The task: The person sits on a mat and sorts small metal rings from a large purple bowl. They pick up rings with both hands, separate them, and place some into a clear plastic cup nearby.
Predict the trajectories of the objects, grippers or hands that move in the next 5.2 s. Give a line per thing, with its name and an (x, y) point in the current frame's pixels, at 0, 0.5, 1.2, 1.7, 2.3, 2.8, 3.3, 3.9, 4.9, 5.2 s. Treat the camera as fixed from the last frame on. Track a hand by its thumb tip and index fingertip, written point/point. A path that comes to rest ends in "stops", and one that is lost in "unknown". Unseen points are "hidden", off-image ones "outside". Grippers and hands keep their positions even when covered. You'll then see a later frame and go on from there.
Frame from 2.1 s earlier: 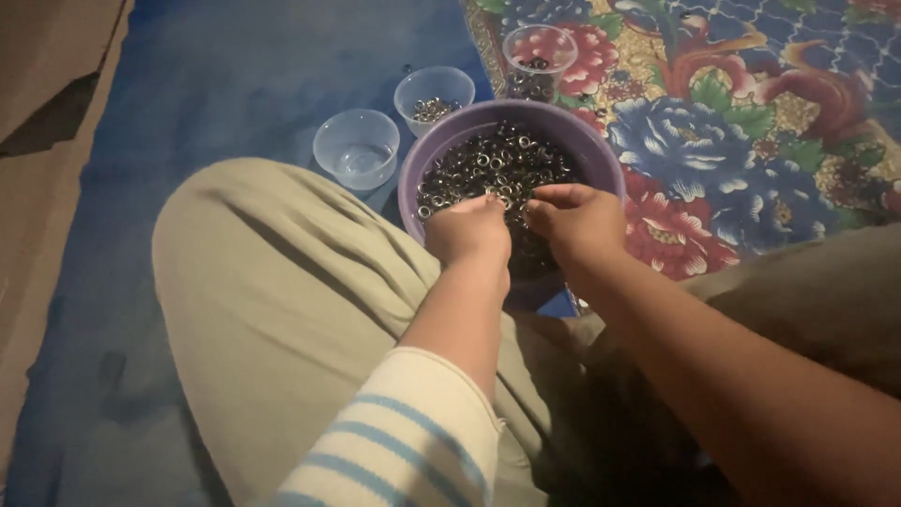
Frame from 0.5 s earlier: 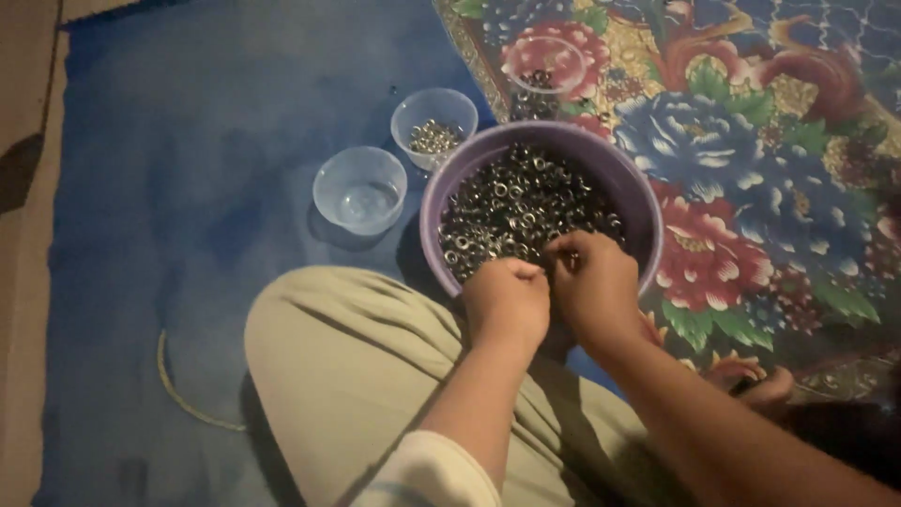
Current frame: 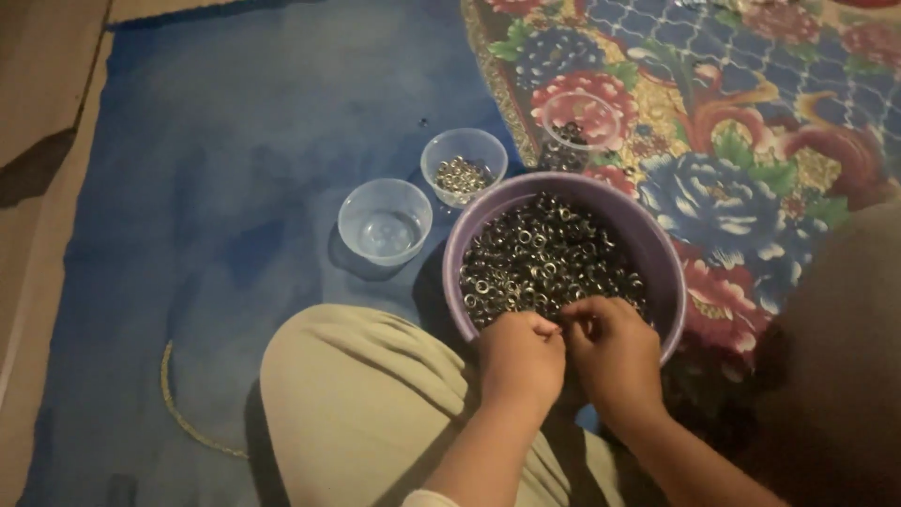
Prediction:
small silver metal ring: (558, 331) (554, 330) (565, 314) (538, 294) hidden hidden hidden hidden hidden hidden
small dark metal ring: hidden hidden hidden hidden hidden (547, 330) (562, 318) (563, 310) stops
left hand: (552, 339)/(556, 344) (548, 327)/(550, 329) (564, 330)/(563, 318) (539, 298)/(532, 299) (527, 276)/(526, 267) (530, 340)/(537, 329) (553, 340)/(551, 315) (561, 325)/(554, 316) (559, 340)/(545, 339) (555, 340)/(543, 340)
right hand: (576, 331)/(570, 319) (579, 323)/(574, 316) (582, 318)/(574, 307) (569, 324)/(561, 310) (548, 357)/(540, 340) (561, 336)/(555, 331) (573, 322)/(561, 321) (576, 317)/(562, 317) (575, 321)/(560, 305) (572, 324)/(559, 308)

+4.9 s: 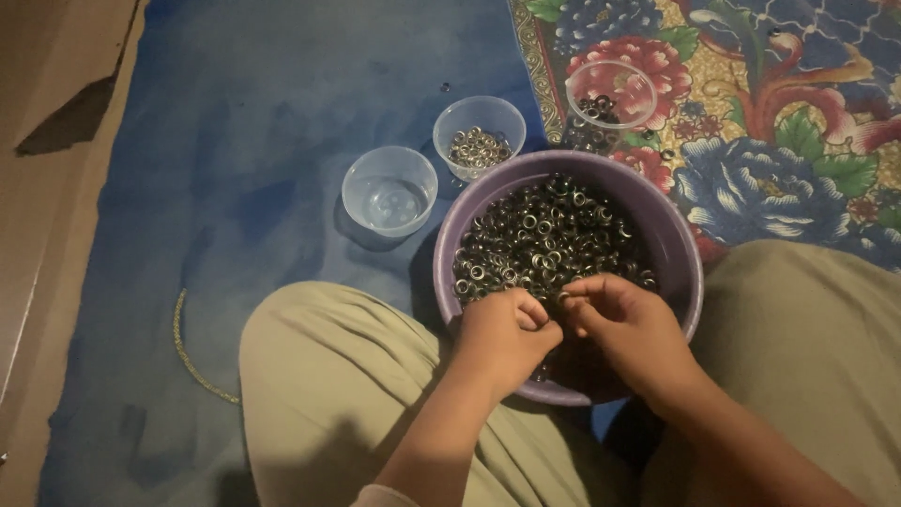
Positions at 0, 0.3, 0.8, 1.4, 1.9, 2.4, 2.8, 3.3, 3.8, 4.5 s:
small dark metal ring: (563, 297) (559, 300) (558, 301) (580, 258) hidden hidden hidden hidden hidden hidden
small dark metal ring: hidden hidden hidden hidden hidden (536, 291) (544, 294) (573, 280) (563, 287) (557, 298)
left hand: (552, 333)/(540, 329) (547, 332)/(538, 330) (546, 326)/(538, 325) (526, 303)/(523, 313) (526, 304)/(526, 311) (529, 302)/(532, 296) (531, 300)/(529, 294) (529, 302)/(530, 294) (541, 315)/(541, 308) (557, 323)/(545, 296)
right hand: (576, 314)/(562, 294) (572, 316)/(561, 297) (569, 316)/(559, 299) (595, 264)/(585, 265) (590, 218)/(588, 189) (547, 334)/(543, 316) (561, 315)/(558, 297) (583, 294)/(580, 284) (575, 302)/(575, 290) (573, 303)/(568, 292)

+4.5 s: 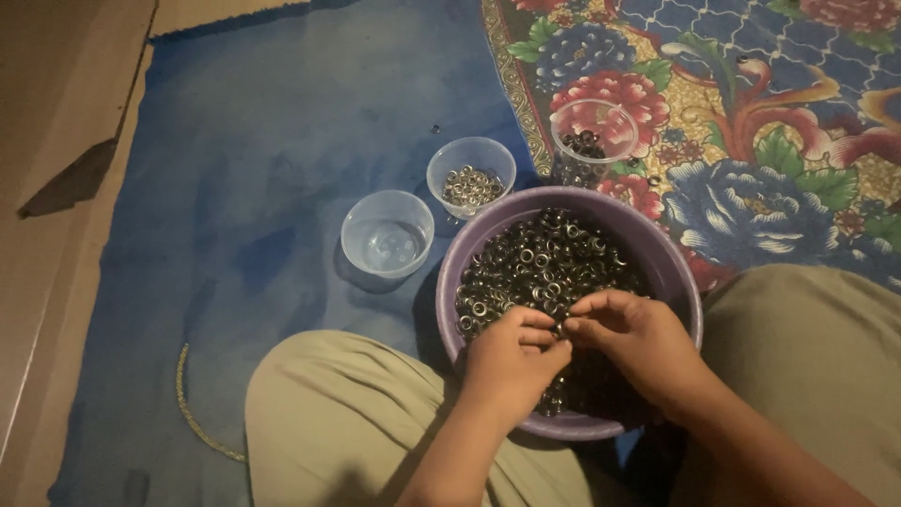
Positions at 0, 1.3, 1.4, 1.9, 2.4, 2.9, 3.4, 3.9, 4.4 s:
small dark metal ring: (562, 328) (566, 316) (568, 314) (577, 294) hidden hidden hidden hidden hidden
small silver metal ring: (560, 334) (529, 300) (520, 258) hidden hidden hidden hidden hidden hidden
small silver metal ring: hidden hidden hidden hidden hidden hidden hidden (537, 305) (474, 216)
left hand: (563, 354)/(549, 326) (521, 309)/(521, 302) (510, 267)/(513, 263) (551, 343)/(538, 309) (537, 347)/(540, 327) (531, 335)/(535, 331) (529, 327)/(532, 325) (527, 317)/(531, 313) (472, 221)/(470, 218)
right hand: (578, 332)/(572, 322) (572, 327)/(571, 324) (570, 327)/(571, 322) (588, 305)/(578, 310) (622, 149)/(616, 144) (590, 270)/(591, 261) (614, 161)/(611, 150) (560, 320)/(551, 307) (559, 327)/(555, 317)

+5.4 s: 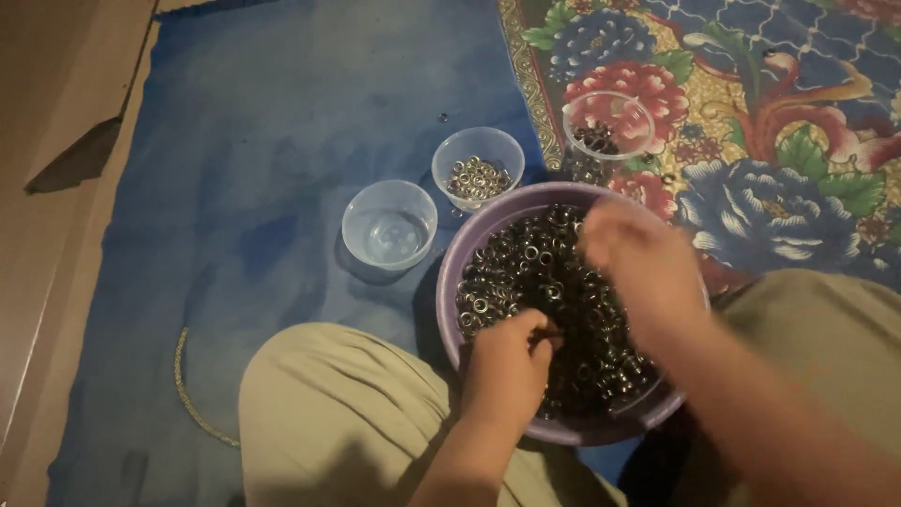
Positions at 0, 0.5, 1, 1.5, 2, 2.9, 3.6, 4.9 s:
small silver metal ring: hidden (551, 343) (526, 298) hidden hidden hidden hidden hidden
small dark metal ring: hidden (553, 319) (566, 304) (580, 301) hidden hidden hidden hidden
left hand: (543, 349)/(557, 334) (544, 340)/(551, 325) (516, 299)/(524, 296) (536, 287)/(524, 265) (535, 346)/(551, 338) (541, 347)/(547, 339) (554, 343)/(553, 327) (552, 337)/(557, 327)
right hand: (610, 246)/(587, 222) (566, 332)/(559, 324) (574, 318)/(573, 311) (587, 317)/(584, 303) (626, 184)/(630, 186) (575, 344)/(569, 337) (579, 344)/(569, 324) (580, 332)/(578, 319)

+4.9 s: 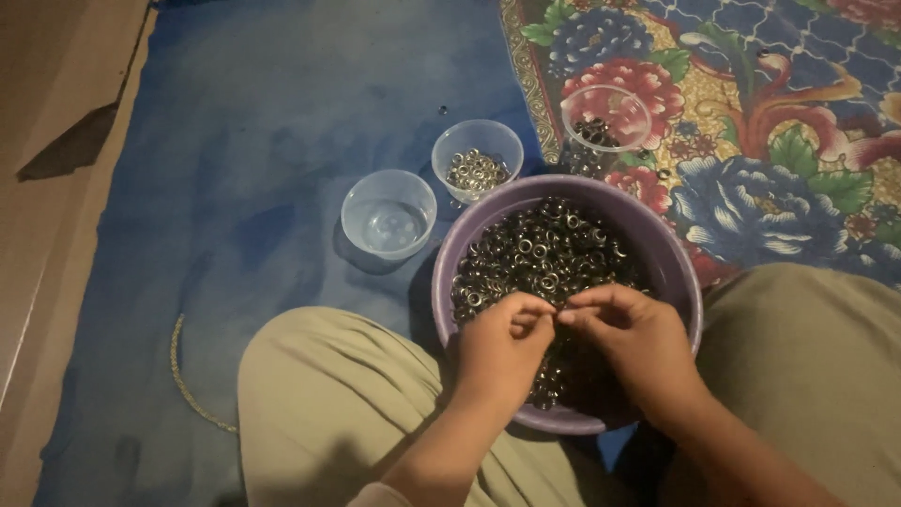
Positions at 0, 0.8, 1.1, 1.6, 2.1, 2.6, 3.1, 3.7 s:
left hand: (545, 329)/(550, 319) (536, 338)/(543, 326) (519, 322)/(522, 322) (492, 216)/(495, 209) (552, 334)/(550, 306) (546, 332)/(547, 324) (551, 336)/(552, 321) (554, 332)/(550, 322)
right hand: (573, 323)/(571, 311) (597, 222)/(595, 201) (550, 348)/(544, 337) (557, 338)/(546, 328) (569, 326)/(565, 306) (570, 326)/(560, 319) (568, 325)/(571, 313) (577, 321)/(562, 311)

